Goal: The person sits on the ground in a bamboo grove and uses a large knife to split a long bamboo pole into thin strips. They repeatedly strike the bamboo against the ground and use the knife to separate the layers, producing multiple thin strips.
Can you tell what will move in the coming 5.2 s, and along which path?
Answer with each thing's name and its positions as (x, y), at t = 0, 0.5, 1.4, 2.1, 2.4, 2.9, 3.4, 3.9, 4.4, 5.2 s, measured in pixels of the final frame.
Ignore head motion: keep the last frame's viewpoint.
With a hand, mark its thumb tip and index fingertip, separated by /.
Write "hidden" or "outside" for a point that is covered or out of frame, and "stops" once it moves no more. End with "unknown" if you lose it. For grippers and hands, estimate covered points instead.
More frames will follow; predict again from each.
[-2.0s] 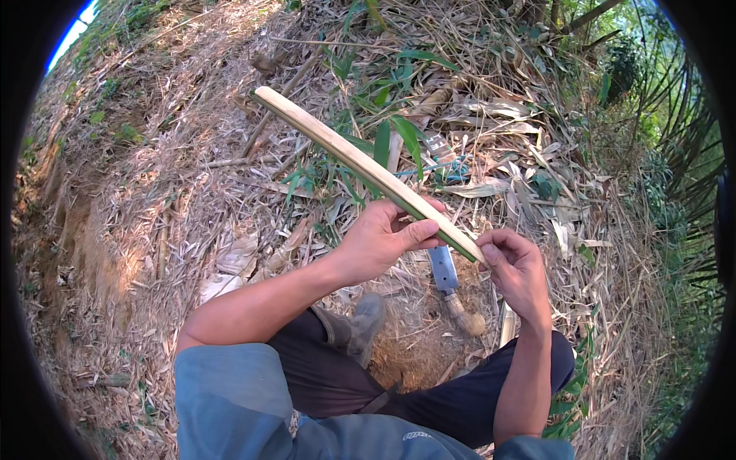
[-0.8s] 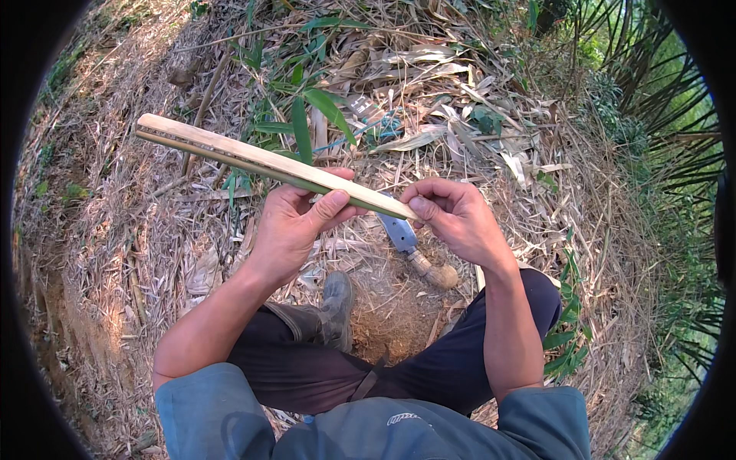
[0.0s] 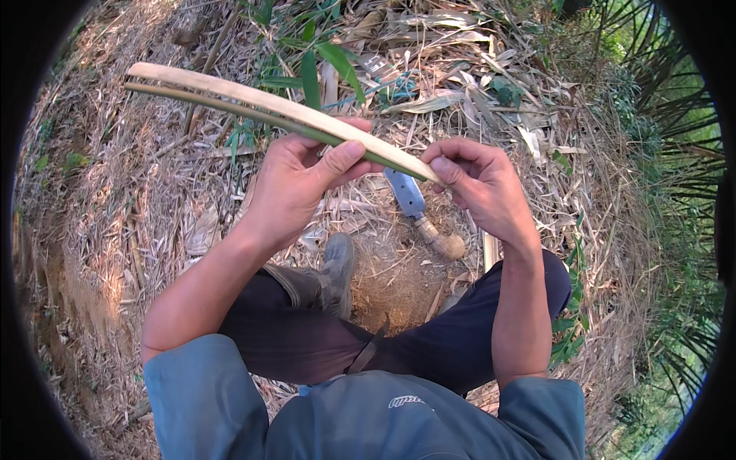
long pale bamboo strip: (322, 123) (315, 134) (292, 199) (410, 82) (534, 109) (528, 87) (500, 118) (348, 62) (449, 46) (414, 142)
green bamboo strip: (293, 127) (288, 140) (254, 206) (397, 95) (520, 90) (507, 76) (471, 117) (301, 64) (264, 99) hidden
left hand: (357, 144)/(367, 127) (351, 158)/(361, 134) (305, 212)/(312, 186) (390, 167)/(397, 136) (487, 195)/(463, 170) (507, 196)/(483, 172) (510, 183)/(504, 158) (449, 133)/(446, 116) (303, 113)/(307, 112) (301, 215)/(299, 208)
right hand: (434, 161)/(423, 162) (435, 173)/(426, 169) (392, 217)/(386, 202) (463, 190)/(469, 157) (539, 217)/(542, 184) (546, 204)/(550, 173) (535, 208)/(538, 180) (488, 181)/(485, 154) (513, 127)/(502, 121) (442, 153)/(437, 149)

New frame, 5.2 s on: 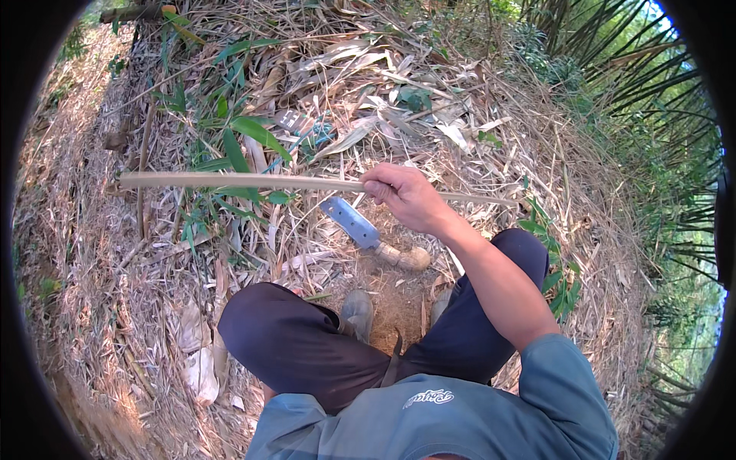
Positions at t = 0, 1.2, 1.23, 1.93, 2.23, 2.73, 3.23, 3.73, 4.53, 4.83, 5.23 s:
long pale bamboo strip: (339, 185) (168, 166) (169, 166) (201, 130) (196, 125) (208, 132) (220, 126) (225, 74) (262, 179) stops
large knife with wooden handle: (370, 242) (374, 238) (374, 238) (362, 235) (328, 177) (315, 163) (332, 158) (468, 187) (470, 193) (464, 193) (443, 196)
left hand: (272, 282)/(268, 277) (82, 184)/(105, 168) (88, 180)/(111, 164) (139, 129)/(178, 129) (144, 125)/(199, 129) (219, 98)/(230, 140) (244, 99)/(254, 127) (238, 78)/(252, 78) (310, 178)/(304, 178) (315, 184)/(309, 184) (314, 183)/(317, 180)
right hand: (367, 186)/(362, 183) (399, 256)/(399, 244) (399, 255)/(400, 243) (372, 284)/(377, 273) (342, 227)/(352, 221) (320, 207)/(329, 205) (331, 201)/(338, 203) (447, 210)/(451, 208) (443, 215)/(446, 216) (438, 215)/(442, 216) (426, 219)/(429, 220)

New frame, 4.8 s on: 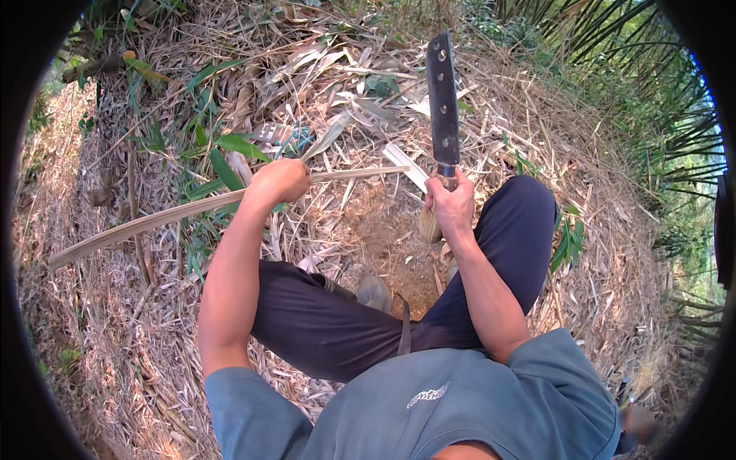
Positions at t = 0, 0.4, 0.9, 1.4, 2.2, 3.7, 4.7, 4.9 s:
long pale bamboo strip: (253, 192) (255, 188) (252, 185) (186, 196) (188, 212) (246, 166) (256, 170) (244, 174)
large knife with wooden handle: (446, 149) (428, 158) (395, 178) (377, 221) (365, 234) (365, 234) (374, 226) (402, 226)
short wide split bamboo piece: (416, 175) (416, 175) (416, 175) (416, 175) (424, 175) (404, 205) (411, 213) (411, 213)
left hand: (307, 180)/(300, 183) (306, 179)/(307, 177) (301, 173)/(299, 173) (214, 136)/(213, 144) (222, 146)/(220, 155) (290, 134)/(287, 141) (299, 171)/(291, 172) (289, 171)/(283, 171)
right hand: (429, 179)/(432, 179) (418, 185)/(421, 186) (394, 210)/(399, 210) (379, 237)/(392, 231) (446, 205)/(452, 199) (441, 235)/(444, 225) (390, 253)/(413, 245) (431, 254)/(457, 244)

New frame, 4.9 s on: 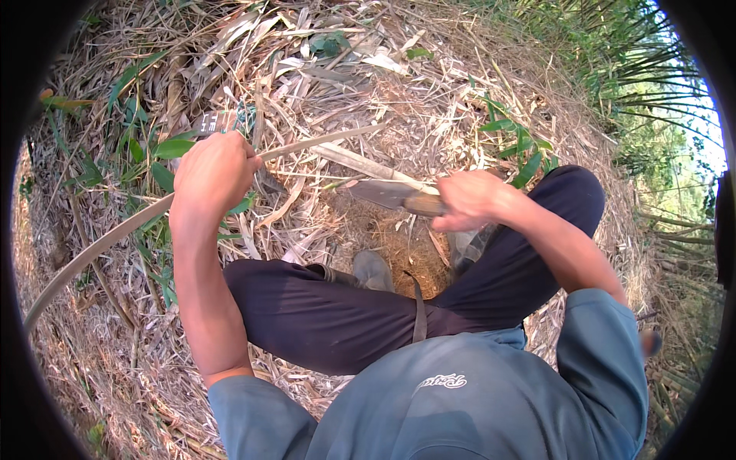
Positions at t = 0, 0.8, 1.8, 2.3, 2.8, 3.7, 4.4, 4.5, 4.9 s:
long pale bamboo strip: (201, 184) (212, 197) (206, 240) (186, 168) (216, 110) (190, 140) (204, 137) (204, 132) (212, 137)
large knife with wooden handle: (403, 198) (380, 141) (350, 126) (380, 107) (414, 122) (356, 163) (359, 166) (376, 157) (431, 123)
left hand: (256, 164)/(248, 166) (285, 178)/(271, 181) (328, 194)/(327, 202) (262, 164)/(260, 151) (253, 79)/(272, 121) (235, 109)/(264, 137) (245, 106)/(264, 138) (248, 106)/(266, 138) (261, 110)/(280, 144)
right hand: (438, 222)/(460, 204) (405, 206)/(399, 193) (350, 182)/(355, 168) (358, 158)/(361, 153) (398, 173)/(393, 162) (365, 209)/(367, 196) (364, 210)/(369, 199) (375, 202)/(381, 196) (411, 190)/(413, 179)

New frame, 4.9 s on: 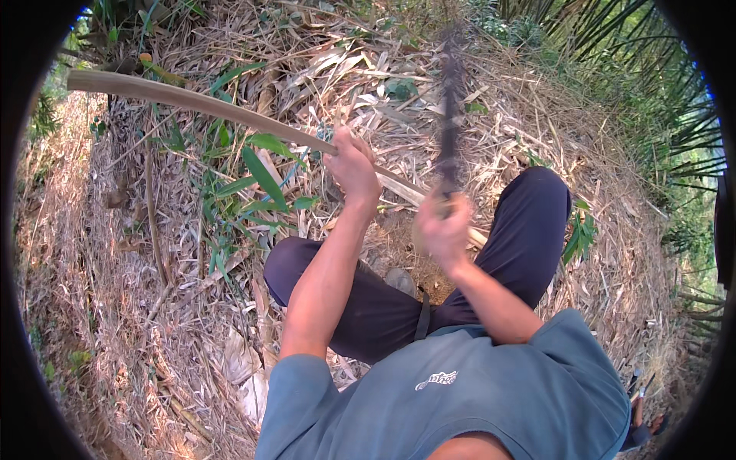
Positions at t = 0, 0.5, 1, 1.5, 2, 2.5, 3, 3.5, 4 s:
long pale bamboo strip: (299, 138) (281, 152) (288, 147) (298, 139) (294, 142) (300, 144) (305, 148) (326, 156) (317, 174)
large knife with wooden handle: (449, 155) (416, 193) (428, 187) (426, 187) (415, 169) (484, 122) (432, 166) (423, 162) (441, 171)
left hand: (334, 129)/(343, 154) (307, 135)/(315, 159) (327, 127)/(345, 150) (331, 128)/(355, 155) (368, 124)/(359, 156) (367, 127)/(356, 158) (333, 124)/(339, 153) (306, 136)/(318, 158) (304, 161)/(320, 173)
right hand: (427, 201)/(431, 195) (413, 228)/(415, 225) (422, 221)/(425, 218) (423, 219)/(426, 212) (410, 199)/(417, 201) (434, 162)/(440, 162) (422, 191)/(425, 197) (417, 193)/(422, 194) (428, 189)/(431, 195)

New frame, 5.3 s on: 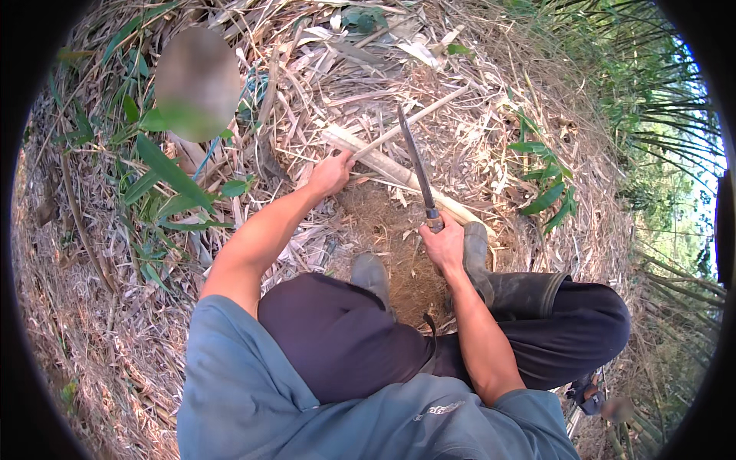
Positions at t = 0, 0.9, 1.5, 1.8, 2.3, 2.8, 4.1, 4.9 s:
long pale bamboo strip: (339, 164) (329, 177) (327, 169) (328, 169) (332, 173) (340, 175) (324, 170) (281, 191)
large knife with wooden handle: (425, 193) (383, 156) (384, 162) (377, 158) (381, 161) (392, 178) (384, 175) (418, 167)
left hand: (353, 161)/(349, 161) (352, 157)/(345, 168) (355, 155)/(345, 163) (356, 153)/(345, 166) (362, 157)/(359, 154) (362, 158)/(356, 159) (349, 158)/(345, 157) (273, 209)/(267, 214)
right hand: (422, 225)/(431, 221) (390, 178)/(402, 170) (391, 187)/(403, 178) (386, 182)/(398, 176) (392, 187)/(404, 176) (400, 191)/(409, 184) (391, 199)/(399, 196) (359, 174)/(374, 141)

